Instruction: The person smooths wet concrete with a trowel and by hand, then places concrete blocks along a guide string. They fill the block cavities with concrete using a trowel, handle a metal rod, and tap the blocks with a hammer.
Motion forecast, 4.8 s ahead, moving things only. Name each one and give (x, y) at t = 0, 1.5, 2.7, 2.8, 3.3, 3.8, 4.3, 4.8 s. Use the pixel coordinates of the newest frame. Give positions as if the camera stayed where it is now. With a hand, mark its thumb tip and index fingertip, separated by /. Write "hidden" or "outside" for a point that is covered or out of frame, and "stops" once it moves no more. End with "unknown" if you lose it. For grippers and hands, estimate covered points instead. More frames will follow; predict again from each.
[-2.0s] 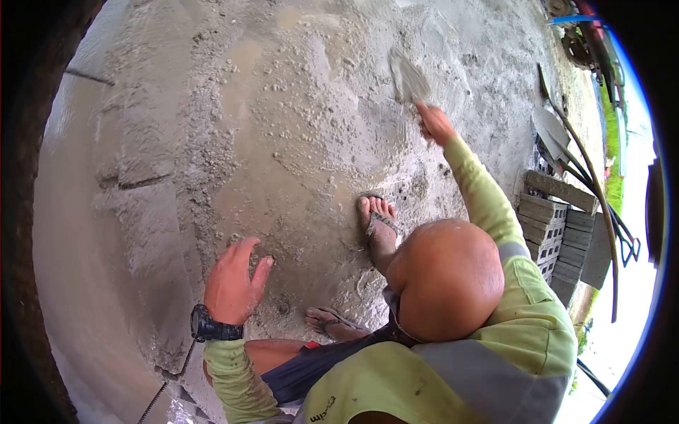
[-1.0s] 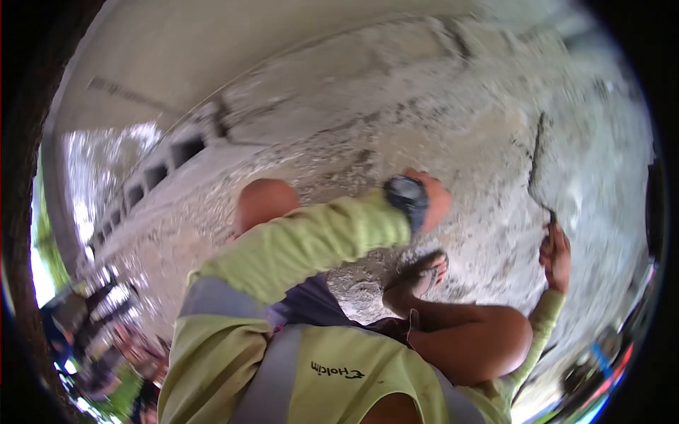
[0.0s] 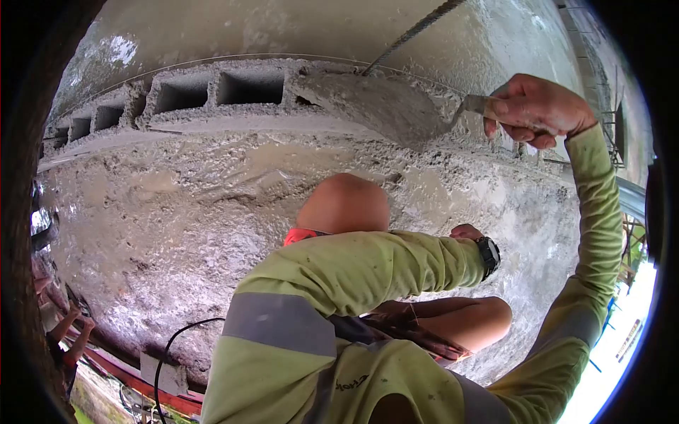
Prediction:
pointed metal masonry trowel: (408, 114) (456, 337) (496, 283) (501, 280) (517, 235) (466, 159) (324, 70) (372, 94)
left hand: (458, 274)/(456, 268) (447, 260)/(451, 251) (441, 265)/(442, 255) (440, 268)/(440, 258) (432, 280)/(430, 276) (442, 292)/(439, 288) stops
right hand: (496, 107)/(498, 136) (451, 335)/(443, 339) (493, 297)/(484, 296) (495, 295)/(487, 293) (529, 271)/(517, 274) (527, 188)/(519, 199) (403, 105)/(413, 102) (424, 144)/(434, 115)

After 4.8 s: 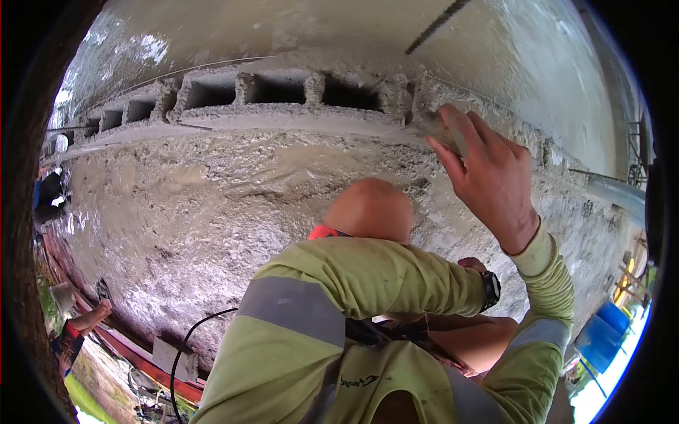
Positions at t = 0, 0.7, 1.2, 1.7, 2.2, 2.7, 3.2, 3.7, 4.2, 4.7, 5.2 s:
pointed metal masonry trowel: (387, 90) (521, 305) (505, 323) (519, 285) (523, 272) (539, 268) (452, 151) (416, 82) (506, 265) (473, 347) (498, 301)
left hand: (461, 304)/(457, 298) (460, 300)/(464, 290) (462, 270)/(467, 262) (466, 277)/(469, 268) (470, 313)/(472, 303) (435, 342)/(430, 336) (319, 368)/(312, 351) (249, 382)/(248, 374) (304, 366)/(305, 349) (384, 313)/(390, 300) (392, 268)/(395, 258)
right hand: (441, 143)/(451, 113) (510, 317)/(501, 319) (499, 325)/(492, 327) (515, 295)/(506, 295) (517, 287)/(507, 287) (538, 310)/(528, 315) (517, 221)/(498, 217) (430, 138)/(437, 110) (485, 322)/(486, 324) (456, 342)/(454, 342) (479, 305)/(480, 309)

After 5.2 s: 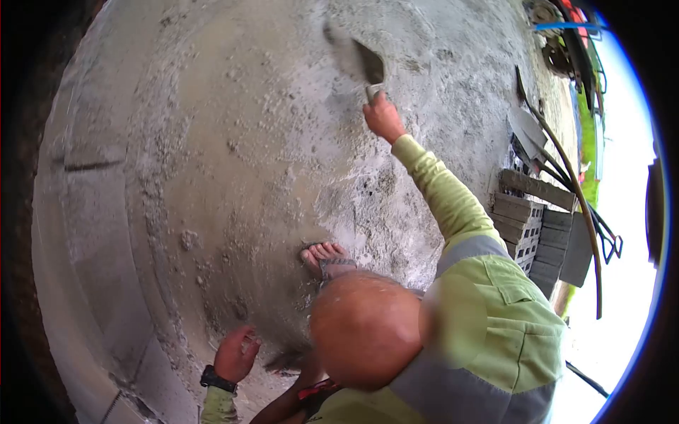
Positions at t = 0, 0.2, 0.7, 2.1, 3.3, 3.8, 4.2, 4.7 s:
pointed metal masonry trowel: (370, 67) (412, 57) (388, 34) (420, 51) (381, 53) (327, 34) (376, 152) (279, 114)
left hand: (257, 345)/(251, 331) (251, 345)/(247, 334) (232, 330)/(228, 322) (231, 316)/(227, 303) (267, 293)/(266, 279) (270, 289)/(267, 276) (277, 293)/(274, 281) (277, 307)/(273, 293)
right hand: (371, 104)/(381, 100) (418, 93)/(425, 94) (398, 66)/(404, 64) (418, 82)/(424, 78) (381, 99)/(394, 96) (344, 77)/(351, 69) (380, 180)/(379, 190) (290, 126)/(290, 139)

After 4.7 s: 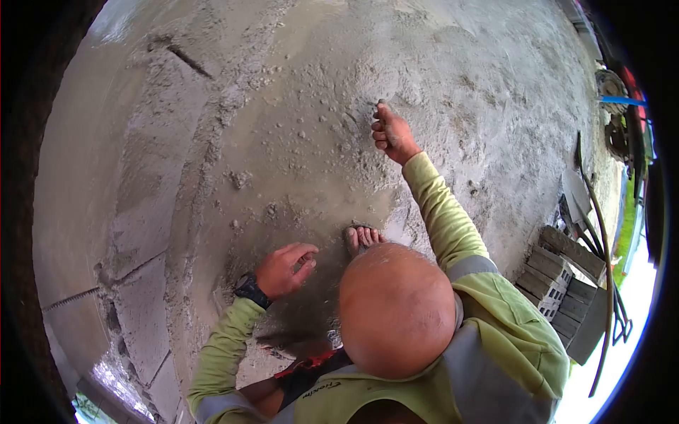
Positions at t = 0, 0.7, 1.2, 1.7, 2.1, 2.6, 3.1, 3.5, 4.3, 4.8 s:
pointed metal masonry trowel: (373, 93) (226, 165) (69, 285) (80, 324) (67, 308) (403, 90) (341, 75) (312, 84) (210, 146) (339, 150)
left hand: (312, 265)/(313, 250) (120, 349)/(113, 339) (52, 335)/(49, 327) (70, 368)/(67, 368) (69, 368)/(63, 367) (69, 351)/(55, 326) (60, 344)/(53, 320) (60, 337)/(49, 318) (58, 340)/(47, 326) (57, 331)/(52, 314)
right hand: (380, 106)/(376, 119) (293, 160)/(304, 179) (56, 276)/(85, 274) (77, 322)/(78, 296) (75, 304)/(58, 276) (411, 117)/(418, 133) (353, 91)/(360, 104) (339, 98)/(344, 111) (271, 150)/(287, 163) (347, 177)/(352, 184)

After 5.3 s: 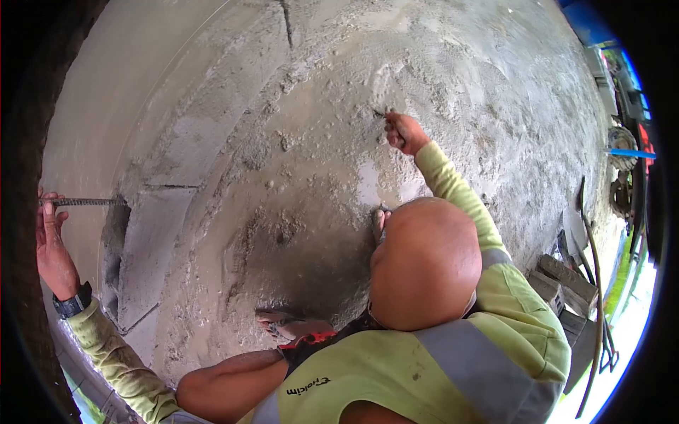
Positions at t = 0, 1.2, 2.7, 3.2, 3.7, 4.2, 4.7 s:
pointed metal masonry trowel: (377, 101) (362, 90) (92, 202) (443, 72) (423, 67) (404, 62) (365, 59)
left hand: (48, 207)/(44, 191) (48, 215)/(51, 197) (49, 234)/(38, 232) (48, 226)/(49, 209) (46, 219)/(47, 209) (45, 208)/(44, 200) (51, 204)/(49, 194)
right hand: (387, 112)/(390, 122) (369, 103)/(373, 111) (117, 171)/(107, 146) (451, 101)/(452, 117) (434, 76)/(440, 86) (413, 73)/(414, 85) (414, 64)/(419, 83)

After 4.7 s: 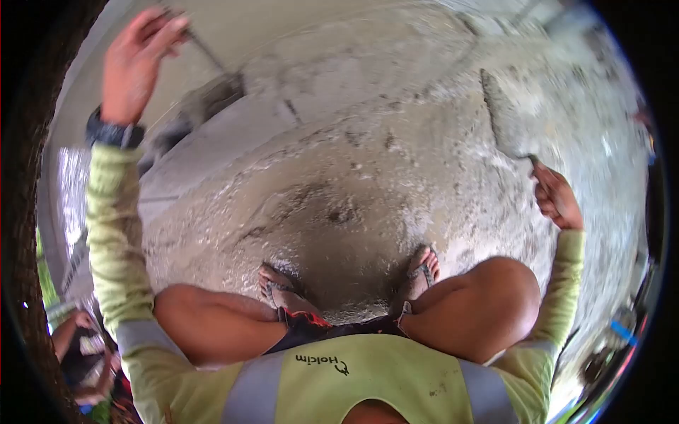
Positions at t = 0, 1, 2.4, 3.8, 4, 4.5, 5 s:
pointed metal masonry trowel: (511, 132) (218, 51) (490, 139) (221, 42) (297, 3) (278, 85) (521, 144)
left hand: (177, 24)/(177, 16) (157, 58)/(148, 53) (167, 28)/(168, 19) (157, 59)/(148, 56) (162, 77)/(157, 59) (204, 108)/(203, 94) (218, 89)/(215, 85)
right hand: (541, 163)/(534, 178) (296, 42)/(300, 16) (491, 158)/(484, 166) (294, 29)/outside (371, 38)/(399, 23) (339, 110)/(377, 116) (524, 195)/(531, 197)

